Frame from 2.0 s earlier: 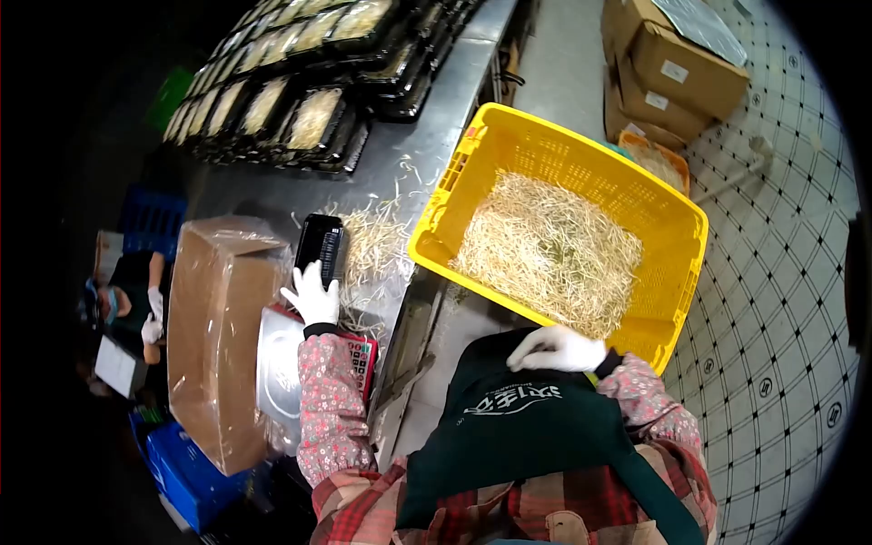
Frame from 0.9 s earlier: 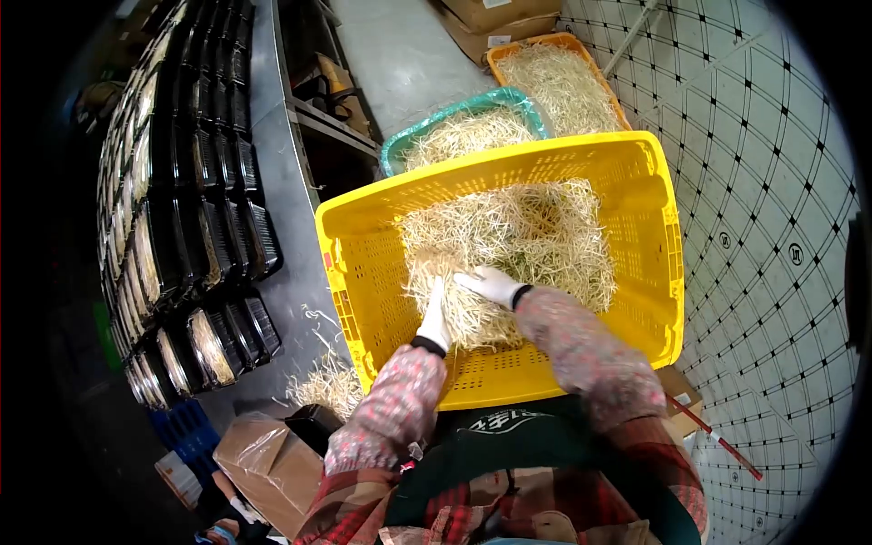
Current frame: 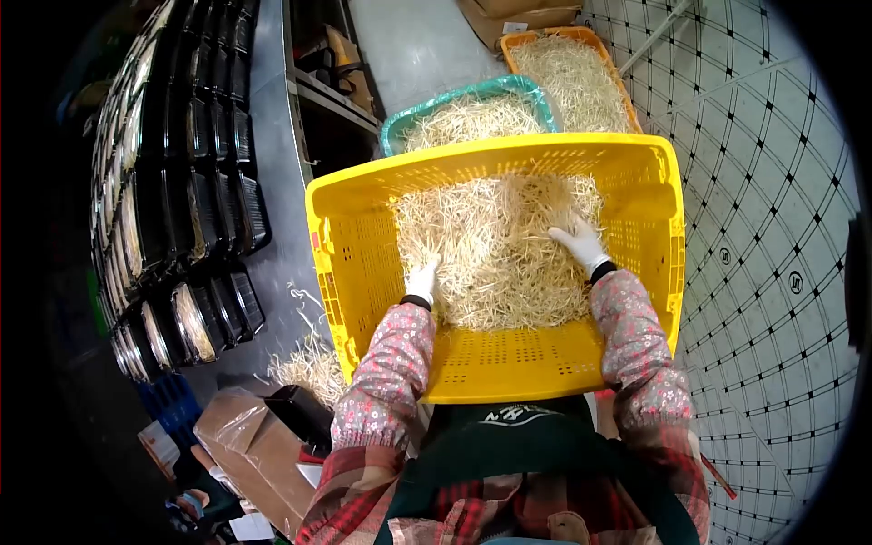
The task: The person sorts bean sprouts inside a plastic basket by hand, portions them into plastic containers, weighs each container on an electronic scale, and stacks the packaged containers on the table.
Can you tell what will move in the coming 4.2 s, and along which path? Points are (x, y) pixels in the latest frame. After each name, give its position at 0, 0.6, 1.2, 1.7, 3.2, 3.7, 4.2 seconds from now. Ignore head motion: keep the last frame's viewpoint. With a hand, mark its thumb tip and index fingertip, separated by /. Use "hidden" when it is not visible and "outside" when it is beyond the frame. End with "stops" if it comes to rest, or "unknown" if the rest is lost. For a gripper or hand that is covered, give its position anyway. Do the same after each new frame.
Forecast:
left hand: (443, 256)/(429, 256) (451, 249)/(446, 243) (490, 303)/(471, 292) (492, 253)/(474, 193) (482, 268)/(470, 253) (449, 287)/(437, 264) (291, 415)/(274, 405)
right hand: (545, 233)/(549, 217) (539, 219)/(535, 210) (515, 205)/(544, 206) (520, 247)/(494, 184) (558, 224)/(555, 219) (500, 233)/(513, 215) (497, 301)/(473, 255)

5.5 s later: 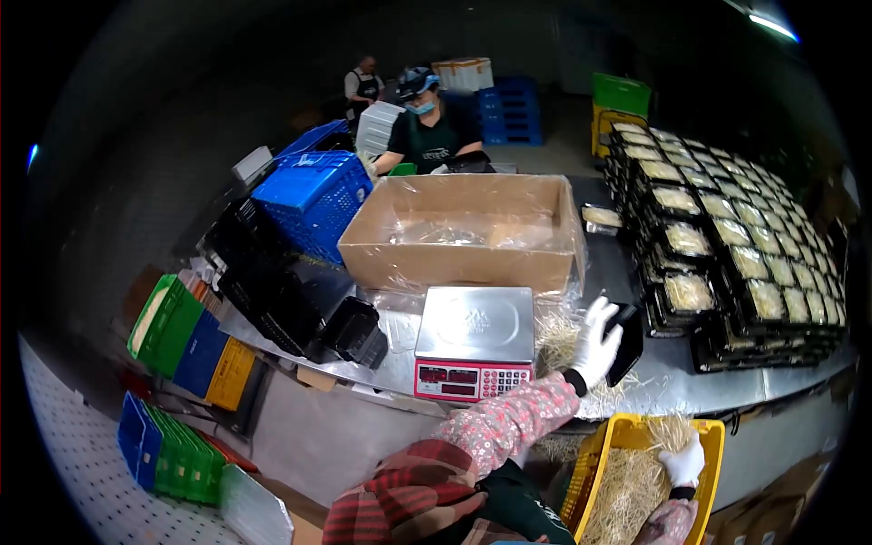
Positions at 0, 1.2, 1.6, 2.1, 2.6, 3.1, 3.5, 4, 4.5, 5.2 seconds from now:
black plastic container: (623, 341) (470, 314) (483, 310) (476, 296) (483, 299) (483, 309) stops
bunch of bean sprouts: (670, 435) (465, 306) (485, 303) (476, 296) (485, 298) (490, 311) stops
left hand: (617, 329)/(613, 308) (470, 309)/(474, 288) (473, 308)/(476, 291) (419, 279)/(423, 267) (481, 315)/(488, 292) (487, 318)/(487, 291) (567, 387)/(586, 336) (563, 349)/(564, 350) (577, 367)/(595, 324) (572, 359)/(582, 338)
right hand: (664, 453)/(686, 431) (475, 335)/(475, 288) (517, 311)/(521, 310) (501, 272)/(499, 275) (480, 311)/(491, 290) (501, 304)/(511, 279) (583, 380)/(585, 332) (626, 322)/(629, 314) (605, 368)/(616, 320) (606, 350)/(607, 337)

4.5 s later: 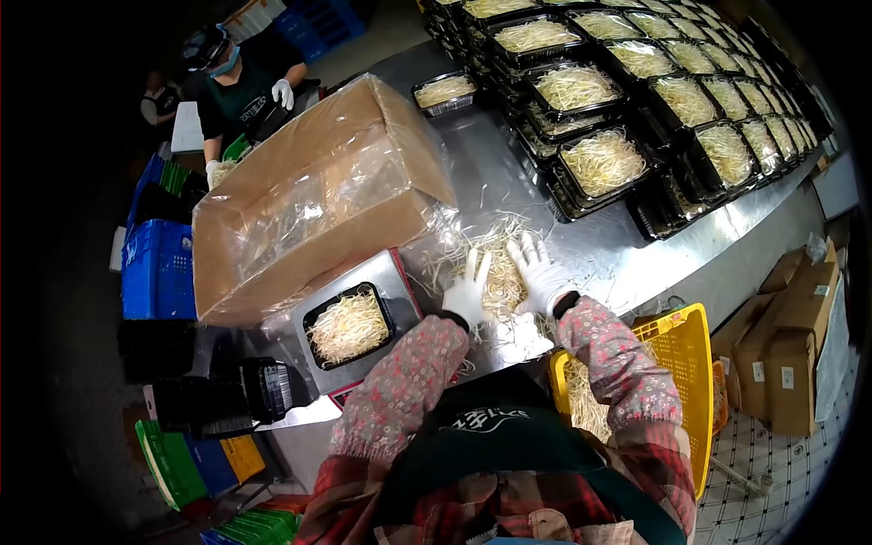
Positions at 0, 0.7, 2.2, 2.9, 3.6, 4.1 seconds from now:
left hand: (488, 316)/(486, 256) (480, 307)/(479, 277) (287, 353)/(275, 333) (314, 352)/(300, 327) (319, 343)/(316, 322) (355, 339)/(338, 305)
right hand: (524, 310)/(512, 242) (518, 273)/(512, 255) (332, 332)/(320, 321) (431, 265)/(433, 259) (358, 335)/(335, 302) (381, 333)/(374, 306)

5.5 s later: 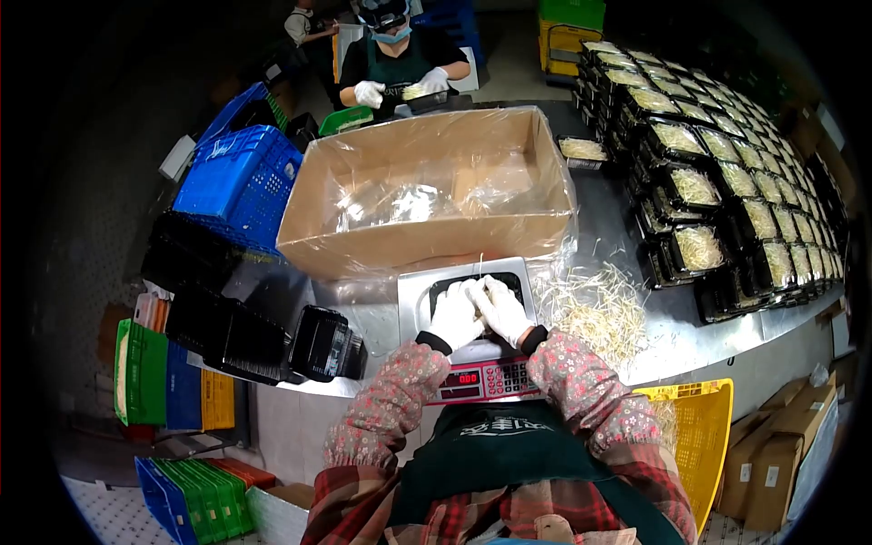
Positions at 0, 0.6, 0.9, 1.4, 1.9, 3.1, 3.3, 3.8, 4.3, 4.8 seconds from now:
clear plastic lid: hidden (486, 196) (493, 190) (514, 185) (485, 306) (476, 307) stops
bunch of bean sprouts: hidden (489, 298) (493, 300) (476, 306) (490, 308) (477, 309) stops
left hand: (487, 314)/(483, 288) (499, 321)/(486, 280) (497, 323)/(488, 281) (400, 263)/(383, 237) (444, 285)/(454, 266) (374, 303)/(370, 286) (438, 316)/(433, 295) (434, 289)/(431, 284) (436, 300)/(437, 285) (441, 344)/(440, 341)
right hand: (470, 296)/(483, 283) (507, 209)/(513, 181) (511, 181)/(511, 175) (552, 175)/(555, 171) (520, 314)/(519, 304) (548, 266)/(550, 241) (524, 291)/(520, 260) (506, 274)/(505, 268) (505, 275)/(507, 278) (521, 322)/(528, 318)

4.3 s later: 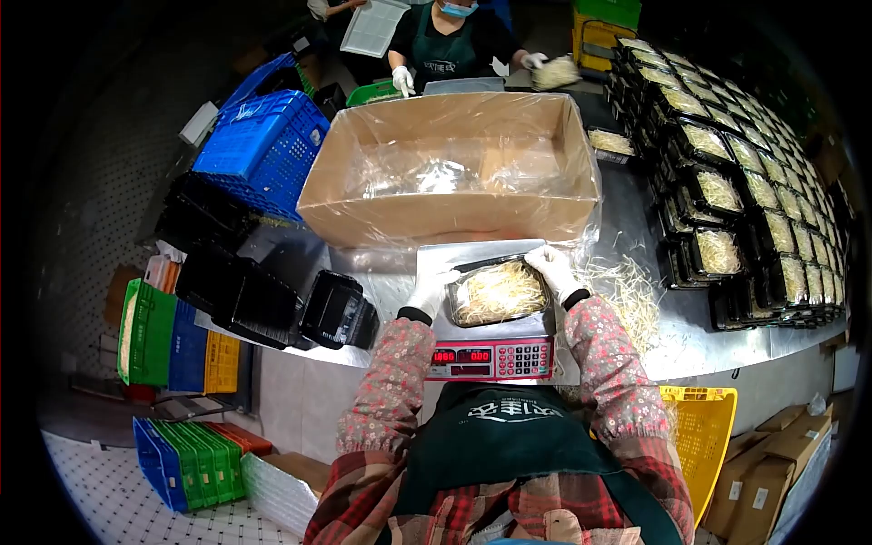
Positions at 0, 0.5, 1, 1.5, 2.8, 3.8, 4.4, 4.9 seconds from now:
black plastic container: (497, 292) (496, 289) (494, 274) (487, 277) (734, 241) stops
clear plastic lid: (497, 290) (496, 289) (494, 273) (487, 275) (738, 238) stops
black plastic container: hidden hidden hidden hidden (349, 301) (288, 286) (619, 290) (619, 285)
bunch of bean sprouts: (497, 292) (496, 289) (494, 274) (482, 282) (738, 239) stops
left hand: (455, 274)/(457, 259) (457, 318)/(456, 314) (455, 300)/(463, 305) (492, 299)/(506, 312) (398, 276)/(366, 255) (295, 304)/(288, 302) (594, 310)/(604, 303) (636, 451)/(663, 450)
right hand: (527, 254)/(528, 258) (539, 303)/(546, 300) (536, 280)/(555, 281) (462, 257)/(471, 235) (680, 305)/(688, 302) (594, 301)/(588, 283) (666, 512)/(672, 506) (626, 489)/(650, 490)

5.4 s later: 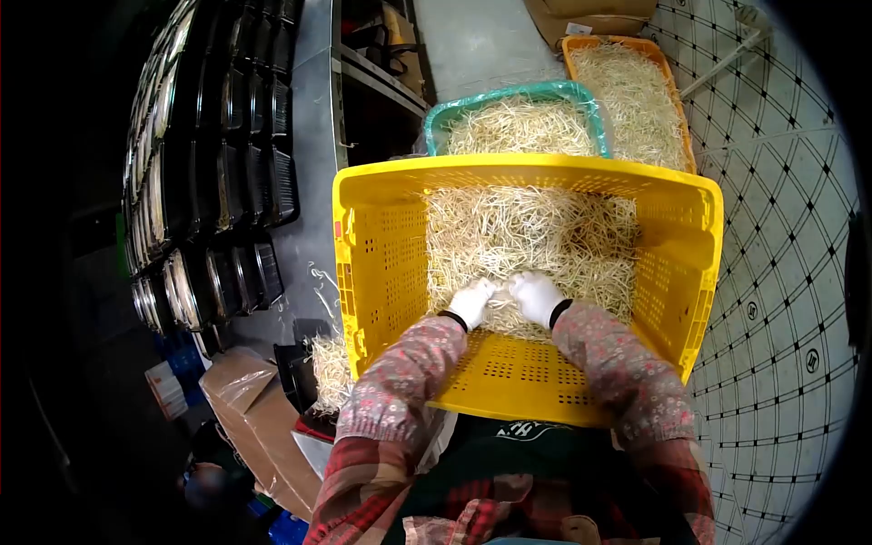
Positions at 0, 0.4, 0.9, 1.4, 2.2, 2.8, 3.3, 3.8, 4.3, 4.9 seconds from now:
left hand: (489, 307)/(499, 284) (476, 263)/(461, 230) (472, 246)/(463, 204) (464, 296)/(456, 240) (473, 327)/(485, 309) (517, 350)/(530, 314) (508, 356)/(517, 305) (520, 312)/(510, 278) (509, 299)/(535, 265) (501, 276)/(520, 276)
right hand: (515, 295)/(513, 287) (481, 247)/(478, 238) (478, 243)/(473, 204) (480, 276)/(472, 213) (557, 288)/(561, 247) (538, 238)/(536, 234) (543, 341)/(545, 294) (568, 293)/(556, 274) (563, 265)/(560, 228) (524, 327)/(532, 261)

